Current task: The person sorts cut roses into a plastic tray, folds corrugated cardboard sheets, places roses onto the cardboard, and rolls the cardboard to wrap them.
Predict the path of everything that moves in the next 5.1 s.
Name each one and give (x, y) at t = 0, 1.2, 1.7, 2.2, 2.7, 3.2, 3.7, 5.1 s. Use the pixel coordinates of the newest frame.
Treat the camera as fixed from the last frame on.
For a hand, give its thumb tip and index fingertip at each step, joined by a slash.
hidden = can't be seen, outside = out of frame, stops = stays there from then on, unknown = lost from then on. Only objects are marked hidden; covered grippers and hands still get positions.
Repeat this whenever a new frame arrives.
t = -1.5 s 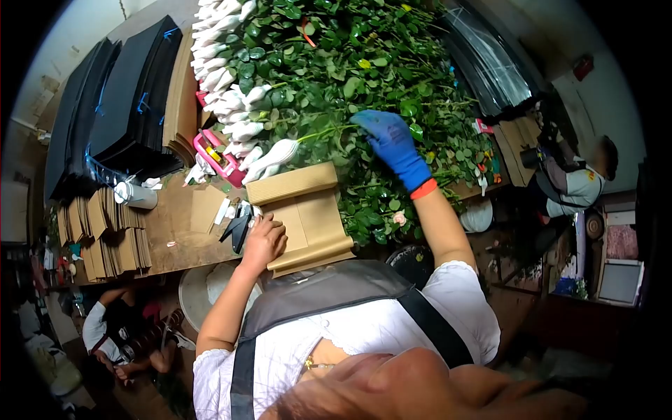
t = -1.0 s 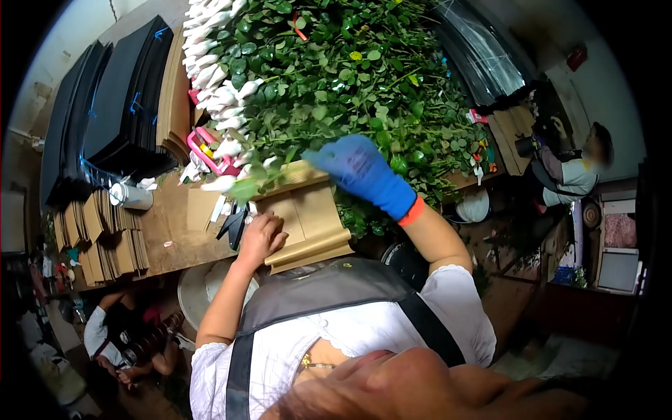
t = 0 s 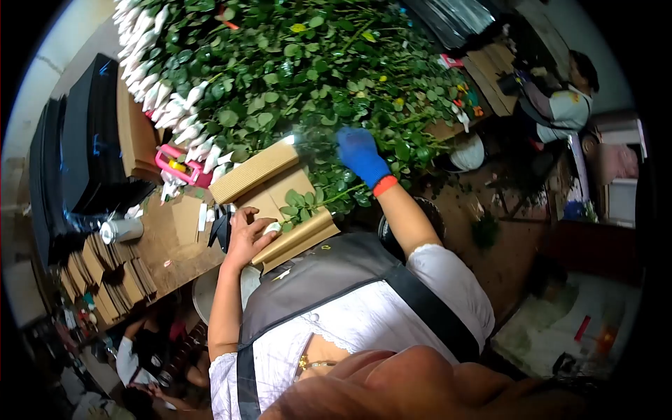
long-stemmed rose: hidden hidden (293, 85) (311, 150) (337, 193) (337, 193) hidden hidden
long-stemmed rose: hidden hidden hidden hidden (304, 125) (276, 143) (330, 178) hidden
left hand: (274, 237)/(272, 222) (274, 241)/(272, 227) (274, 240)/(272, 227) (273, 240)/(270, 221) (273, 240)/(267, 219) (266, 228)/(264, 221) (268, 227)/(259, 205) (261, 215)/(252, 197)
right hand: (340, 146)/(342, 139) (429, 87)/(420, 72) (294, 85)/(291, 79) (348, 144)/(335, 134) (316, 131)/(305, 117) (315, 130)/(304, 124) (319, 119)/(315, 111) (274, 57)/(272, 54)

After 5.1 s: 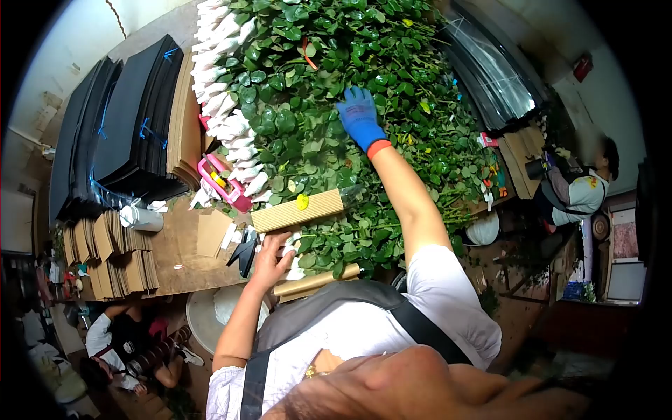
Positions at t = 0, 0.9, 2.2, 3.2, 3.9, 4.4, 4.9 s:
long-stemmed rose: (344, 105) (363, 222) (346, 231) hidden hidden hidden hidden
bunch of white bud sleeves: hidden (290, 253) (278, 265) (236, 270) (245, 285) (261, 285) (205, 351)
left hand: (295, 254)/(290, 235) (291, 258)/(282, 233) (276, 245)/(272, 250) (254, 252)/(256, 253) (269, 272)/(263, 265) (283, 265)/(284, 267) (245, 303)/(241, 300)
right hand: (341, 107)/(339, 103) (386, 219)/(381, 208) (305, 238)/(310, 224) (311, 245)/(310, 219) (307, 253)/(299, 228) (308, 272)/(310, 262) (309, 264)/(312, 263)

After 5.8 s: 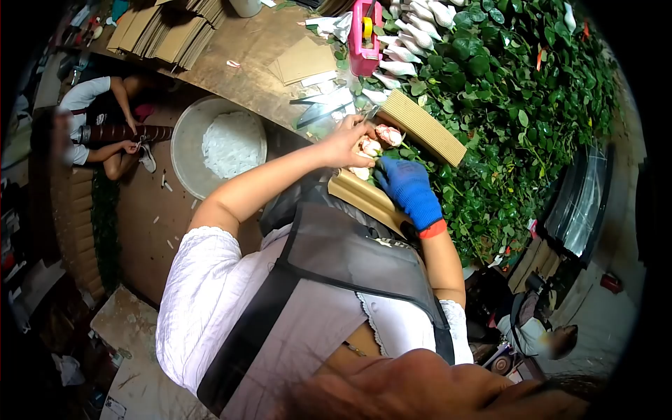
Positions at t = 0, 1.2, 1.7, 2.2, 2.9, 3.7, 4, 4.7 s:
corrugated cardboard wrapping sheet: (397, 163) (397, 163) (397, 163) (397, 163) (398, 157) (396, 154) (397, 144) (398, 138)
small flat cardboard square: (304, 60) (304, 60) (304, 60) (304, 60) (304, 60) (304, 60) (304, 60) (291, 58)
left hand: (367, 166)/(372, 134) (374, 157)/(372, 123) (379, 147)/(375, 134) (378, 146)/(375, 131) (366, 138)/(370, 123) (380, 171)/(395, 149) (385, 172)/(398, 150) (385, 173)/(396, 144)
right hand: (377, 174)/(385, 169) (386, 149)/(396, 149) (395, 142)/(403, 140) (412, 166)/(420, 154) (407, 204)/(413, 191) (362, 146)/(371, 137) (286, 59)/(275, 37) (308, 57)/(316, 52)

